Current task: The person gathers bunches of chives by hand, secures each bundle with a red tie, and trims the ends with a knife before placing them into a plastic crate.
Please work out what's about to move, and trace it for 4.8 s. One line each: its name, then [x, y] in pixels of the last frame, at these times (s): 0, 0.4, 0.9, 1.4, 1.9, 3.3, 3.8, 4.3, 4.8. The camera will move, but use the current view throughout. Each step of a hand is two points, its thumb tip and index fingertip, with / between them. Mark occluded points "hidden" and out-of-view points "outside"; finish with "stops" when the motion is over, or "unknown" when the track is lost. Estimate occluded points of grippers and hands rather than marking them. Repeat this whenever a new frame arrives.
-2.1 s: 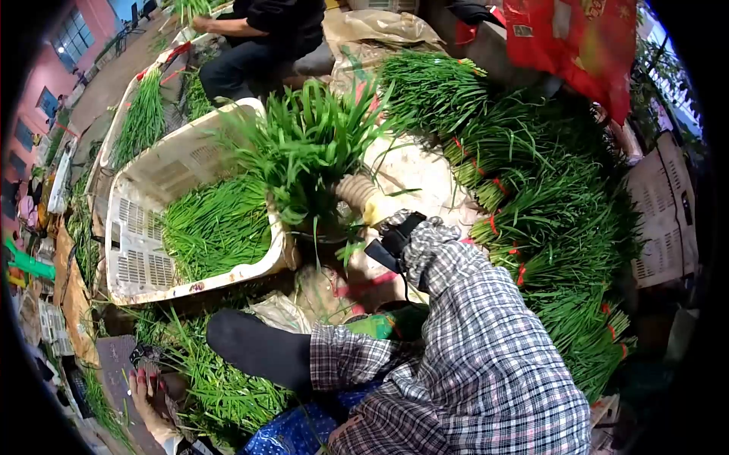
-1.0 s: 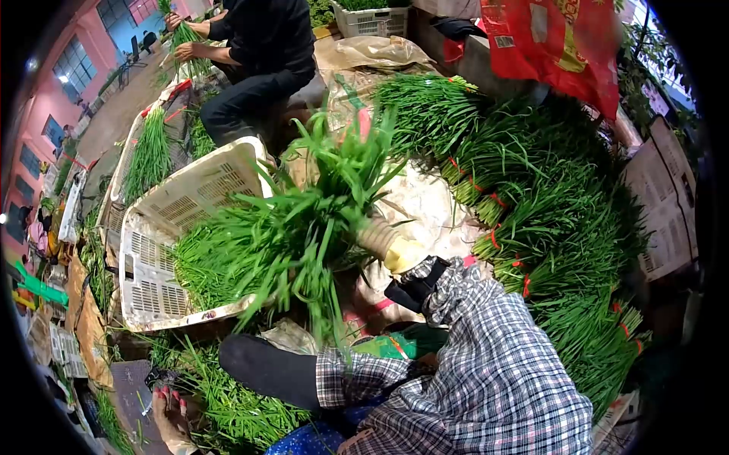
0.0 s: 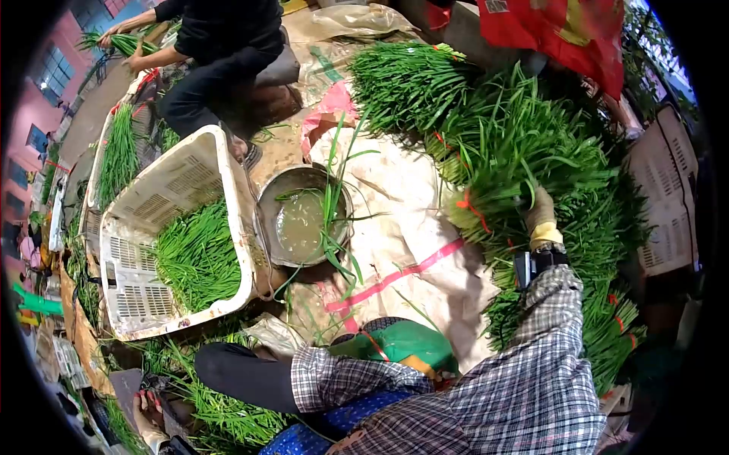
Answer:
tied bundle of chives: [518, 165] [522, 184] [475, 139] [475, 139] [475, 139] hidden hidden hidden hidden
few loose chive stalks: [334, 210] [334, 210] [334, 210] [345, 186] [352, 199] outside outside outside [196, 454]
left hand: [134, 396]/[137, 391] [136, 400]/[141, 397] [142, 406]/[143, 400] [166, 442]/[163, 436] [164, 436]/[160, 426] outside outside outside outside
right hand: [527, 180]/[521, 180] [523, 182]/[517, 188] [362, 177]/[356, 163] [306, 249]/[309, 231] [348, 205]/[358, 196] outside outside outside outside

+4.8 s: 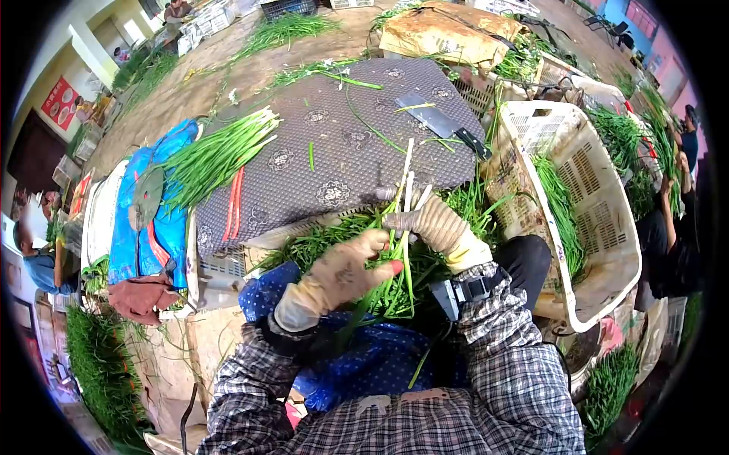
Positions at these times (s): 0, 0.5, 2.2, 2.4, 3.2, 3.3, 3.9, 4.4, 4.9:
few loose chive stalks: [399, 233] [392, 229] [374, 180] [365, 184] [238, 175] [234, 178] [253, 213] [270, 247] [132, 182]
left hand: [394, 266]/[390, 241] [382, 209]/[379, 202] [348, 109]/[363, 103] [381, 121]/[373, 101] [155, 138]/[159, 122] [152, 142]/[154, 125] [187, 163]/[194, 138] [252, 199]/[273, 190] [134, 151]/[126, 139]
right hand: [386, 223]/[382, 198] [376, 230]/[383, 210] [361, 138]/[356, 125] [351, 122]/[344, 108] [443, 219]/[436, 205] [438, 199]/[430, 183] [299, 201]/[291, 184] [318, 285]/[316, 278] [252, 242]/[243, 232]

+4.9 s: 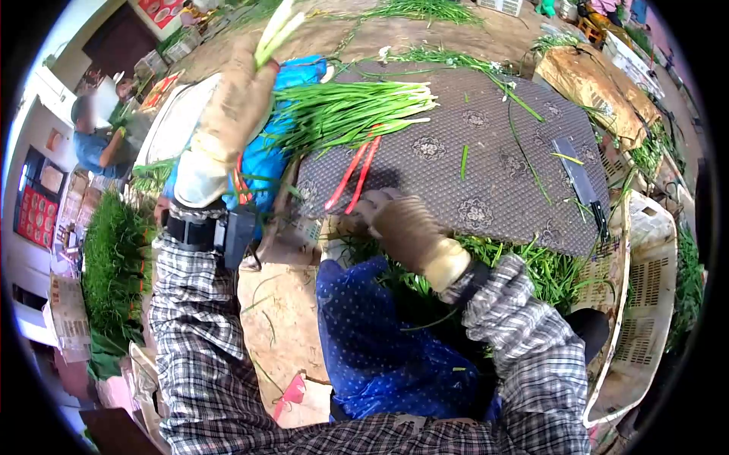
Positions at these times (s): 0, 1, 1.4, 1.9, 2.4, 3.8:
bunch of cleaned chives with white ends: [353, 111] [355, 97] [353, 95] [341, 86] [380, 72] [383, 140]
red tie strip: [363, 176] [380, 150] [385, 151] [447, 155] [457, 144] [456, 162]
left hand: [270, 65]/[261, 45] [386, 121]/[385, 75] [386, 108]/[379, 79] [375, 89]/[373, 67] [409, 84]/[411, 55] [441, 164]/[439, 116]
right hand: [374, 230]/[367, 213] [377, 214]/[374, 203] [394, 238]/[389, 233] [441, 244]/[438, 236] [457, 209]/[457, 200] [466, 164]/[461, 128]

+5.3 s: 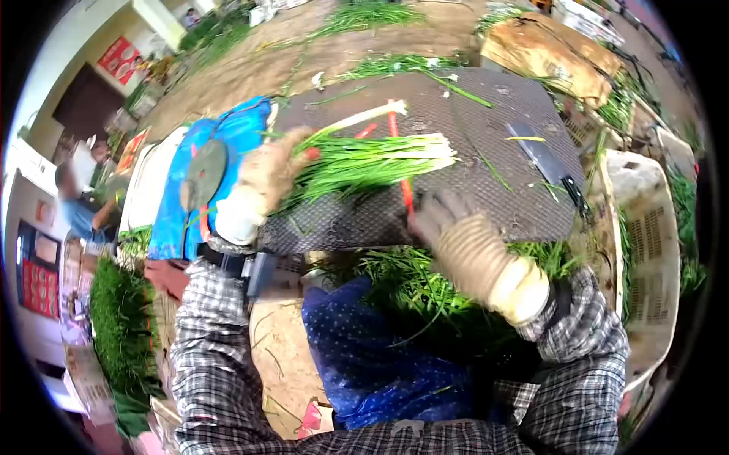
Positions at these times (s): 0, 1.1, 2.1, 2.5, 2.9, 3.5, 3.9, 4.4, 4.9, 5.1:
bunch of cleaned chives with white ends: [364, 163] [370, 157] [383, 160] [365, 160] [350, 160] [359, 157] [364, 158] [360, 159] [359, 157] hidden
large bunch of untrimmed chives: hidden [606, 245] [606, 245] [606, 245] [594, 231] [591, 229] [588, 228] [579, 232] [577, 229] [576, 226]
left hand: [306, 157]/[299, 135] [370, 166]/[367, 127] [392, 148]/[352, 119] [381, 170]/[349, 128] [368, 168]/[339, 130] [381, 167]/[348, 129] [385, 170]/[352, 131] [379, 168]/[347, 129] [378, 171]/[346, 130] unknown
right hand: [436, 261]/[421, 218] [474, 355]/[470, 323] [642, 262]/[644, 258] [604, 219]/[612, 228] [599, 230]/[609, 215] [601, 210]/[614, 202] [588, 218]/[597, 198] [568, 232]/[580, 210] [574, 219]/[580, 208] [577, 209]/[580, 200]

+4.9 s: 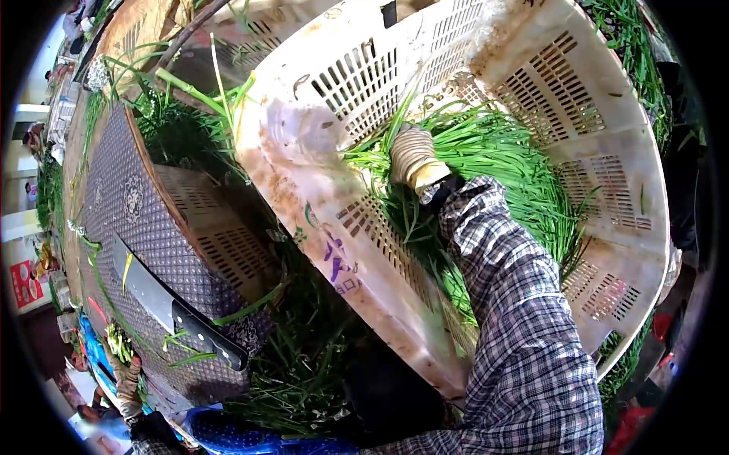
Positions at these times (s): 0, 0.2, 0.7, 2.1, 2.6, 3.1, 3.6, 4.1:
bunch of cleaned chives with white ends: [122, 355] hidden hidden [127, 375] stops
large bunch of untrimmed chives: [410, 182] [406, 177] [411, 179] [597, 327] hidden hidden [168, 365] [177, 419]
right hand: [397, 166]/[404, 137] [398, 144]/[399, 120] [396, 164]/[405, 136] [575, 321]/[599, 236] unknown

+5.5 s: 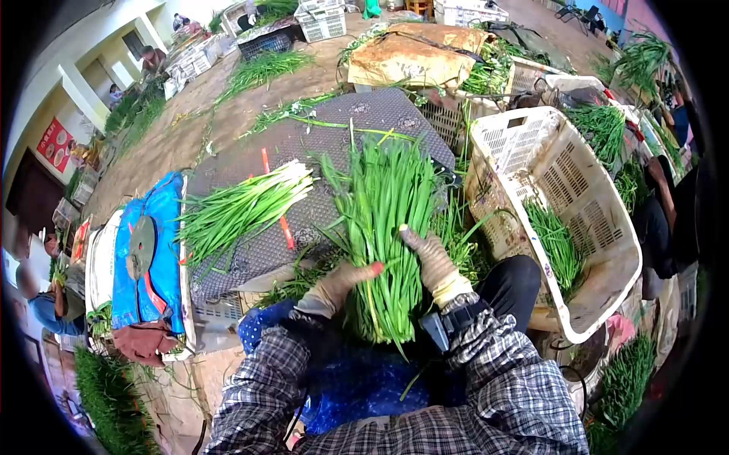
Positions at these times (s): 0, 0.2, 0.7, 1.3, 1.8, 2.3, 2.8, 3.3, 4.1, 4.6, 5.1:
large bunch of untrimmed chives: [385, 233] [389, 233] [404, 236] [383, 177] [354, 118] [368, 114] [271, 175] [227, 263] [258, 275] [303, 202] [252, 190]
left hand: [377, 268]/[377, 250] [397, 296]/[387, 253] [348, 302]/[383, 267] [370, 263]/[360, 171] [348, 117]/[362, 95] [381, 100]/[390, 92] [231, 115]/[243, 111] [126, 197]/[137, 196] [108, 219]/[129, 213] [185, 137]/[208, 139] [157, 133]/[172, 130]
right hand: [403, 231]/[408, 226] [399, 252]/[402, 224] [372, 262]/[396, 221] [393, 148]/[357, 129] [358, 112]/[346, 79] [353, 98]/[350, 51] [381, 251]/[364, 199] [457, 341]/[448, 319] [407, 263]/[407, 240] [399, 278]/[375, 254] [437, 314]/[435, 296]

